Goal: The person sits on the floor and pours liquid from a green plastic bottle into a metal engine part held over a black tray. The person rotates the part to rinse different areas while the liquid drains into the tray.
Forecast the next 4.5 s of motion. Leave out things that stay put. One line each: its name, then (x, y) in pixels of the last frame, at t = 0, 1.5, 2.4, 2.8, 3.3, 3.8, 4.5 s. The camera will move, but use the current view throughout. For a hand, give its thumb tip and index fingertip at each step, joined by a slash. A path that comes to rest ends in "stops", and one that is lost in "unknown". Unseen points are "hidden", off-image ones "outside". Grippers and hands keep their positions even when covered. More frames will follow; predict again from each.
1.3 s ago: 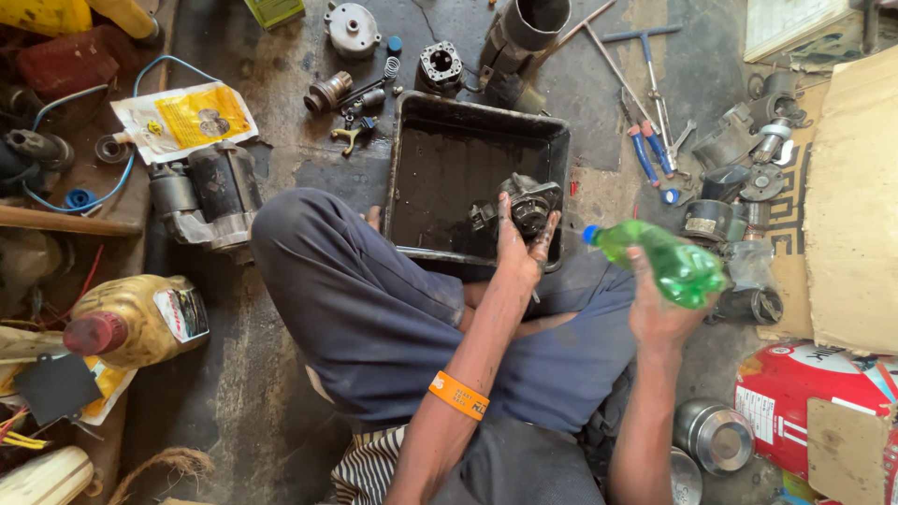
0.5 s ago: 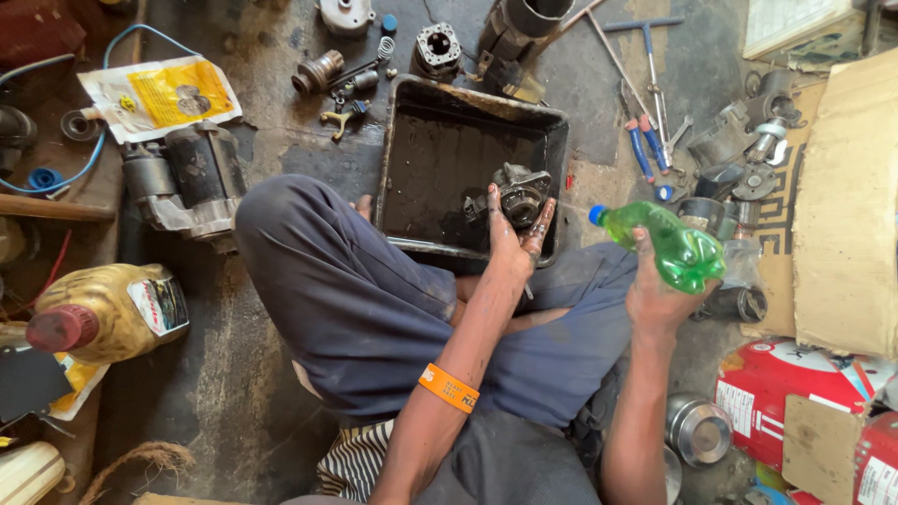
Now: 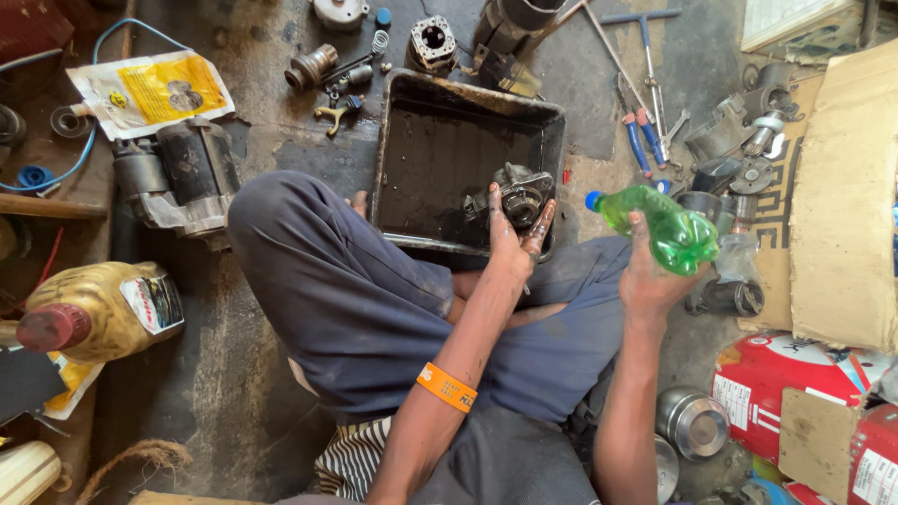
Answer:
green plastic bottle with blue cap: (661, 226) (660, 212) (643, 214) (644, 207) (647, 200) (641, 200) (666, 251)
left hand: (491, 184)/(525, 191) (509, 188)/(529, 195) (521, 199)/(523, 203) (530, 205)/(504, 189) (527, 217)/(476, 172) (521, 221)/(485, 167) (504, 222)/(529, 165)
right hand: (633, 217)/(667, 217) (628, 206)/(657, 197) (609, 211)/(635, 194) (617, 204)/(649, 190) (616, 195)/(640, 189) (614, 198)/(643, 186) (658, 252)/(673, 241)

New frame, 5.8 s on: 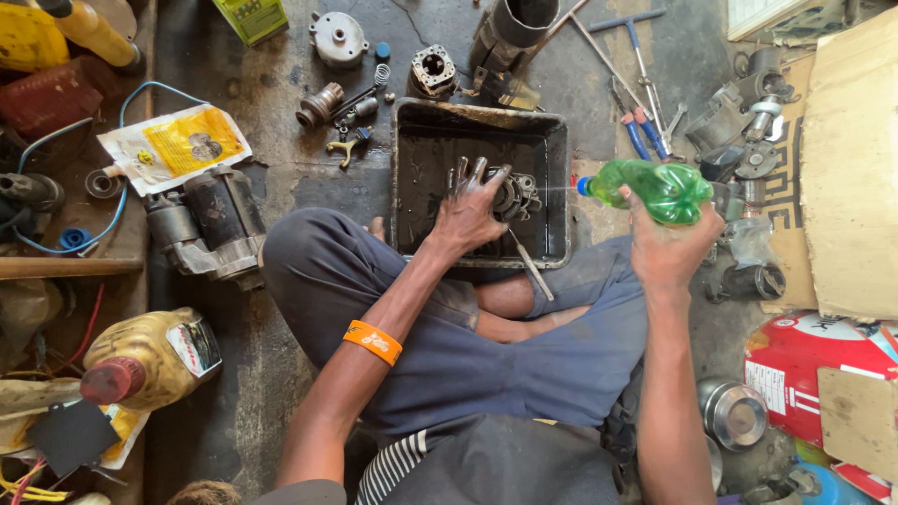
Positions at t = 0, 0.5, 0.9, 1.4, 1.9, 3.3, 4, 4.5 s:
green plastic bottle with blue cap: (651, 188) (670, 191) (672, 198) (688, 193) (689, 173) (626, 115) (665, 174) (652, 178)
cast metal starter housing: (504, 195) (503, 187) (503, 183) (505, 168) (516, 177) (522, 179) (510, 183) (505, 181)
left hand: (503, 224)/(507, 163) (500, 216)/(498, 152) (494, 211)/(503, 157) (479, 199)/(519, 167) (485, 203)/(525, 177) (494, 208)/(526, 191) (476, 207)/(513, 174) (477, 208)/(509, 170)
right hand: (627, 195)/(654, 182) (645, 192)/(704, 179) (648, 201)/(712, 190) (660, 195)/(714, 181) (662, 171)/(713, 156) (595, 124)/(624, 98) (640, 175)/(676, 153) (625, 184)/(650, 176)

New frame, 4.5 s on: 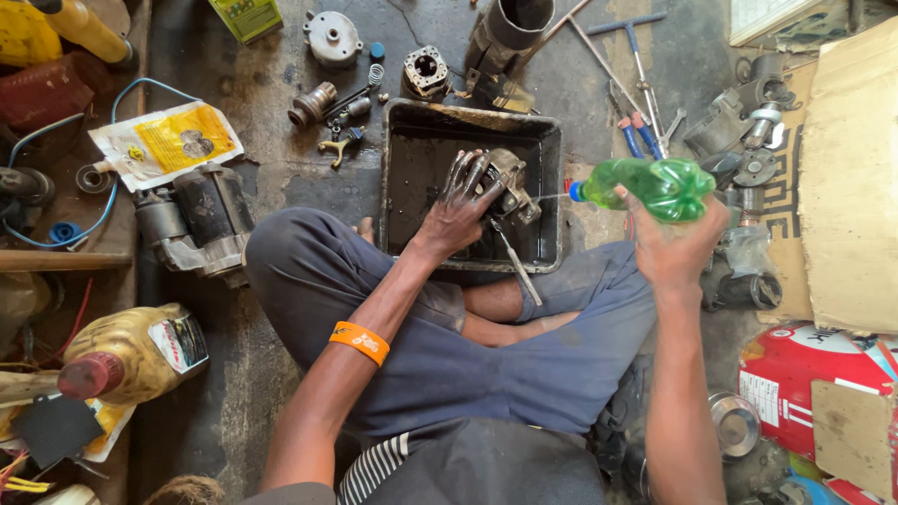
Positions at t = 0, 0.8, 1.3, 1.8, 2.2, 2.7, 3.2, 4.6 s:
green plastic bottle with blue cap: (648, 187) (650, 200) (651, 226) (631, 239) (661, 246) (631, 242) (656, 219) (735, 188)
cast metal starter housing: (504, 185) (494, 186) (481, 187) (491, 194) (494, 192) (494, 190) (482, 195) (508, 176)
left hand: (475, 212)/(508, 174) (488, 174)/(496, 191) (462, 174)/(478, 177) (464, 182)/(487, 183) (468, 180)/(491, 183) (470, 179)/(485, 178) (468, 180)/(480, 182) (488, 205)/(532, 180)
right hand: (621, 192)/(646, 184) (659, 198)/(650, 182) (645, 222)/(648, 207) (613, 229)/(618, 226) (644, 243)/(645, 242) (614, 238)/(620, 233) (635, 211)/(643, 211) (703, 183)/(711, 171)

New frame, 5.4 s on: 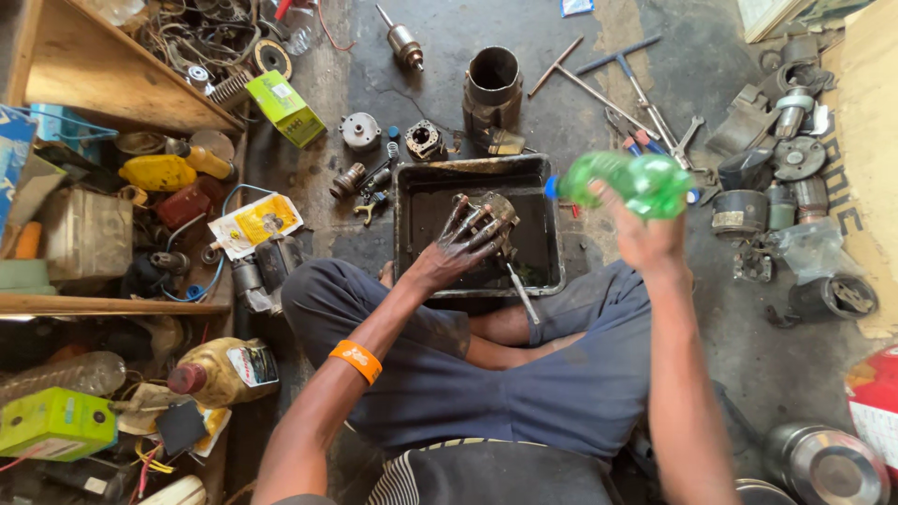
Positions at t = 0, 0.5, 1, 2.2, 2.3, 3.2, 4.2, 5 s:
green plastic bottle with blue cap: (624, 184) (644, 206) (617, 208) (628, 226) (627, 228) (537, 151) (510, 174) (508, 187)
cast metal starter housing: (488, 222) (471, 211) (483, 229) (497, 210) (491, 212) (495, 230) (512, 227) (509, 230)
left hand: (480, 254)/(507, 233) (468, 238)/(454, 189) (469, 212)/(478, 226) (468, 205)/(489, 210) (461, 207)/(486, 211) (469, 218)/(493, 226) (478, 213)/(501, 220) (478, 216)/(499, 225)
right hand: (602, 184)/(615, 161) (613, 209)/(625, 197) (590, 206)/(605, 197) (644, 223)/(610, 221) (649, 223)/(613, 220) (509, 157)/(539, 123) (487, 177)/(512, 149) (486, 192)/(505, 171)

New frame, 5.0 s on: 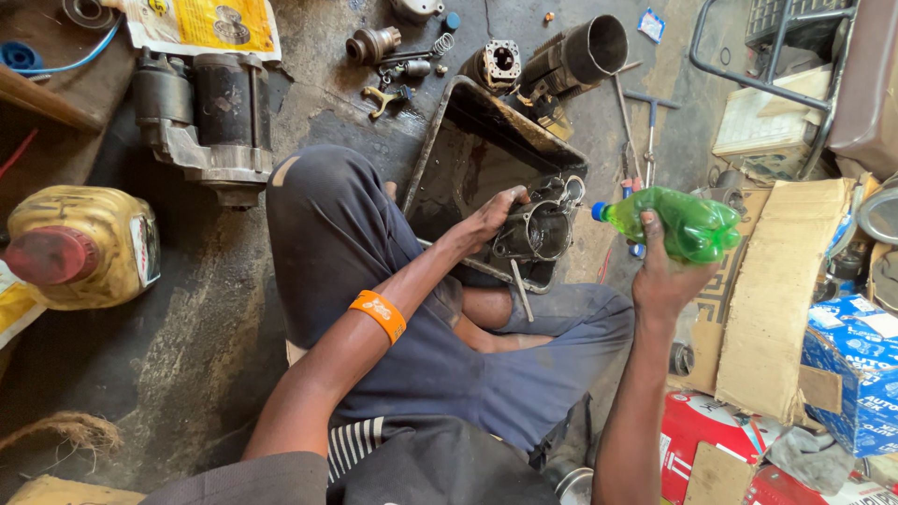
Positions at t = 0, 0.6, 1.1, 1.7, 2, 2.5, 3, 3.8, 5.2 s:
green plastic bottle with blue cap: (672, 224) (644, 235) (639, 253) (629, 259) (620, 254) (618, 232) (624, 221) (681, 242) (656, 249)
right hand: (646, 212)/(671, 205) (620, 227)/(636, 221) (617, 244)/(645, 238) (610, 254)/(641, 242) (601, 248)/(639, 236) (592, 223)/(619, 203) (603, 215)/(639, 190) (662, 232)/(683, 229) (635, 237)/(654, 238)

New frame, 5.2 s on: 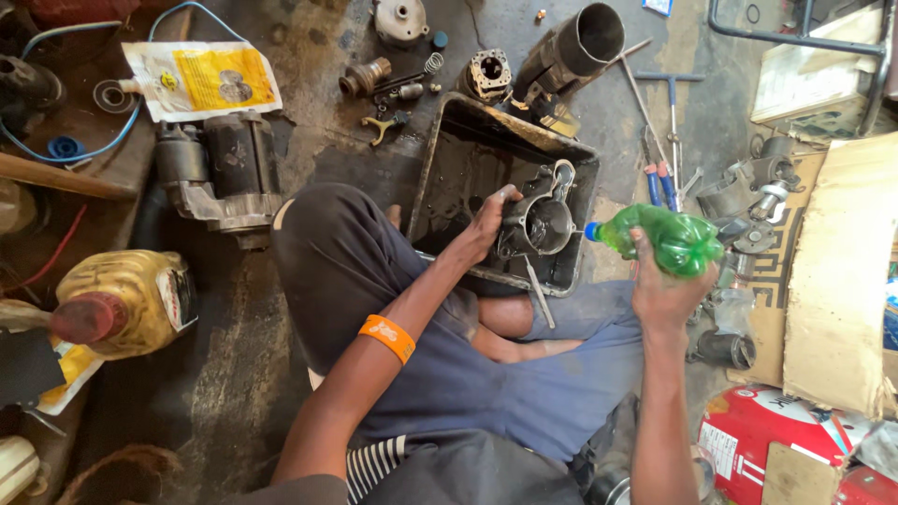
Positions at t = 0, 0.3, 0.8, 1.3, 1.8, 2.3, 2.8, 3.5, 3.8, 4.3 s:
green plastic bottle with blue cap: (659, 238) (626, 221) (616, 252) (626, 244) (639, 251) (643, 250) (718, 213) (669, 232) (661, 230) (663, 225)
cast metal starter housing: (539, 217) (534, 215) (531, 213) (512, 219) (546, 212) (635, 201) (499, 201) (511, 202) (511, 203) (501, 209)
left hand: (512, 190)/(522, 206) (509, 190)/(516, 207) (502, 188)/(513, 202) (500, 206)/(506, 209) (533, 234)/(544, 181) (600, 237)/(626, 170) (479, 183)/(490, 186) (501, 187)/(497, 186) (501, 188)/(497, 188) (481, 192)/(487, 190)
right hand: (634, 228)/(656, 227) (607, 219)/(621, 207) (594, 248)/(618, 239) (624, 243)/(632, 234) (647, 253)/(638, 238) (650, 254)/(638, 242) (707, 226)/(722, 209) (629, 223)/(652, 213) (632, 224)/(652, 217) (628, 221)/(657, 209)

